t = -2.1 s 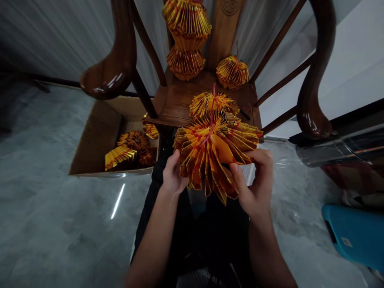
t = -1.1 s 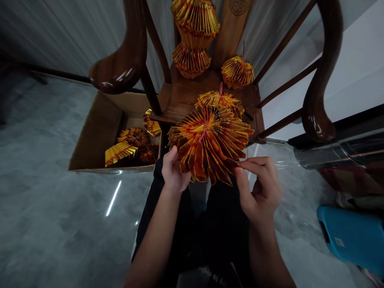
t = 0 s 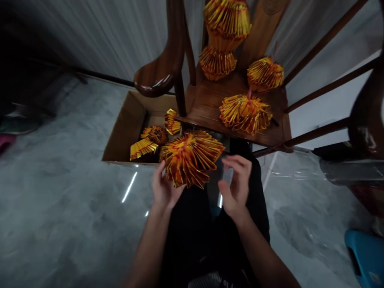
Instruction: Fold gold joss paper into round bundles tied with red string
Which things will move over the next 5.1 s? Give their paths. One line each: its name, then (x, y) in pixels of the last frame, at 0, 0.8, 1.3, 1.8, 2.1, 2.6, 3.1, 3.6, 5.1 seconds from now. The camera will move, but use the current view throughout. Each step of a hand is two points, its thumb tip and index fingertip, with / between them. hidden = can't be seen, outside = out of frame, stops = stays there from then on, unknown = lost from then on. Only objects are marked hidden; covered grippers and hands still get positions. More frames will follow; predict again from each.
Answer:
gold joss paper bundle with red string: (191, 157) (162, 130) stops
gold joss paper bundle with red string: (246, 113) (246, 113) (249, 109) (249, 111) (248, 109) (247, 109) (253, 110) (254, 106) (256, 108)
left hand: (167, 160)/(182, 156) (180, 157)/(178, 157) (241, 108)/(245, 95) (239, 117)/(247, 104) (247, 104)/(250, 97) (241, 103)/(254, 98) (248, 104)/(260, 98) (261, 96)/(263, 94) (257, 100)/(266, 96)
right hand: (218, 180)/(223, 160) (180, 150)/(180, 149) (258, 112)/(265, 102) (264, 115)/(266, 104) (253, 114)/(251, 112) (252, 109)/(252, 110) (261, 118)/(259, 122) (263, 129)/(263, 129) (262, 125)/(264, 123)

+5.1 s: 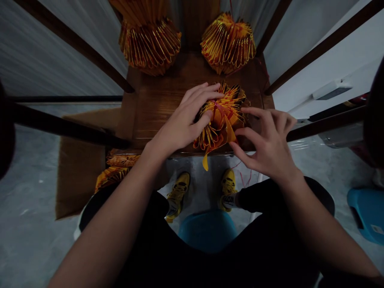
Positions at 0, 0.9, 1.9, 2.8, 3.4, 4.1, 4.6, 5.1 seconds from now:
gold joss paper bundle with red string: (220, 117) (225, 117) (226, 117) (226, 109) (226, 108) (197, 107) (193, 110) (190, 109)
left hand: (214, 111)/(227, 99) (226, 117)/(234, 101) (224, 116)/(232, 97) (222, 138)/(225, 95) (228, 141)/(226, 97) (197, 135)/(191, 97) (203, 148)/(184, 102) (158, 128)/(136, 142)
right hand: (233, 142)/(236, 137) (232, 133)/(231, 131) (221, 148)/(229, 147) (235, 132)/(231, 135) (229, 138)/(226, 132) unknown

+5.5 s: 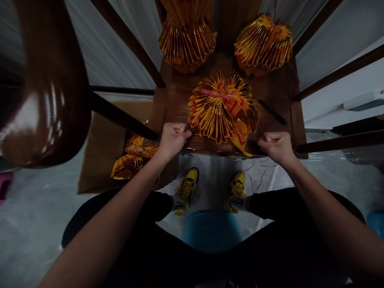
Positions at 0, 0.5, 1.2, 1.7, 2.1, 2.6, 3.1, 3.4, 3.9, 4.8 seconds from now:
gold joss paper bundle with red string: (223, 108) (223, 108) (223, 108) (227, 101) (230, 97) (232, 97) stops
left hand: (194, 133)/(175, 136) (201, 128)/(183, 136) (225, 122)/(240, 101) (218, 131)/(238, 100) (217, 127)/(239, 96) (228, 127)/(240, 96) (225, 125)/(237, 87) (227, 123)/(238, 89) (219, 124)/(239, 91) (224, 123)/(245, 92)
right hand: (253, 140)/(276, 146) (254, 140)/(276, 145) (287, 112)/(288, 87) (233, 141)/(233, 131) (230, 130)/(224, 121) (230, 129)/(233, 128) (228, 132)/(235, 130) (235, 126)/(239, 131) (231, 131)/(232, 124) (227, 136)/(225, 123)

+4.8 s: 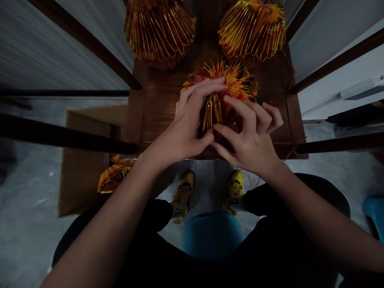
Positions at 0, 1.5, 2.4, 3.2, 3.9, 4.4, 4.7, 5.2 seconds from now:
gold joss paper bundle with red string: (220, 97) (221, 93) (223, 91) (225, 90) (228, 89) (227, 89) (228, 88) (229, 86)
left hand: (211, 130)/(232, 93) (213, 127)/(230, 94) (217, 118)/(230, 95) (211, 119)/(235, 92) (212, 120)/(237, 94) (212, 120)/(238, 93) (211, 120)/(240, 92) (212, 120)/(240, 90)
right hand: (216, 143)/(213, 129) (228, 136)/(224, 129) (235, 137)/(231, 126) (236, 132)/(238, 122) (242, 133)/(235, 125) (239, 137)/(232, 116) (239, 139)/(230, 117) (238, 138)/(230, 123)

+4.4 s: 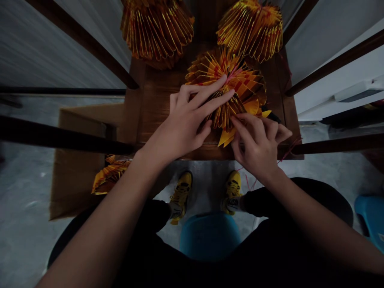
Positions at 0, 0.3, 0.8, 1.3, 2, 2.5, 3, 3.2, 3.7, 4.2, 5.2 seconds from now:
gold joss paper bundle with red string: (226, 90) (227, 89) (227, 86) (227, 85) (229, 81) (232, 75) (230, 72) (227, 114) (231, 118) (228, 118) (228, 116)
left hand: (210, 120)/(237, 94) (210, 121)/(239, 93) (210, 120)/(239, 91) (211, 120)/(242, 89) (212, 115)/(241, 91) (214, 113)/(244, 86) (220, 107)/(239, 89) (227, 119)/(238, 99) (233, 121)/(247, 103) (234, 118)/(243, 101) (237, 118)/(240, 101)
right hand: (237, 138)/(230, 116) (237, 140)/(229, 118) (237, 138)/(229, 123) (231, 138)/(229, 124) (229, 136)/(228, 126) (227, 135)/(225, 130) (222, 130)/(221, 128) (232, 153)/(233, 155) (244, 175)/(257, 170) (242, 147)/(244, 143) (236, 167)/(248, 168)

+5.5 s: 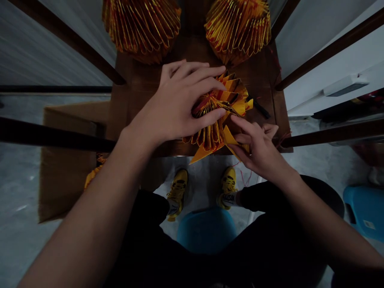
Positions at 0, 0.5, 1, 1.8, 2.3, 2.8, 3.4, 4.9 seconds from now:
gold joss paper bundle with red string: (215, 110) (216, 109) (217, 108) (217, 108) (218, 107) (218, 106) (218, 102) (221, 99)
left hand: (222, 112)/(230, 96) (224, 109)/(232, 93) (222, 103)/(234, 90) (222, 100)/(239, 89) (221, 99)/(239, 86) (223, 98)/(234, 86) (226, 93)/(232, 80) (223, 93)/(230, 77)
right hand: (234, 143)/(225, 125) (234, 148)/(225, 141) (215, 155)/(222, 151) (229, 146)/(218, 139) (223, 149)/(211, 136) (219, 148)/(222, 144) (227, 140)/(223, 128) (217, 154)/(229, 150)

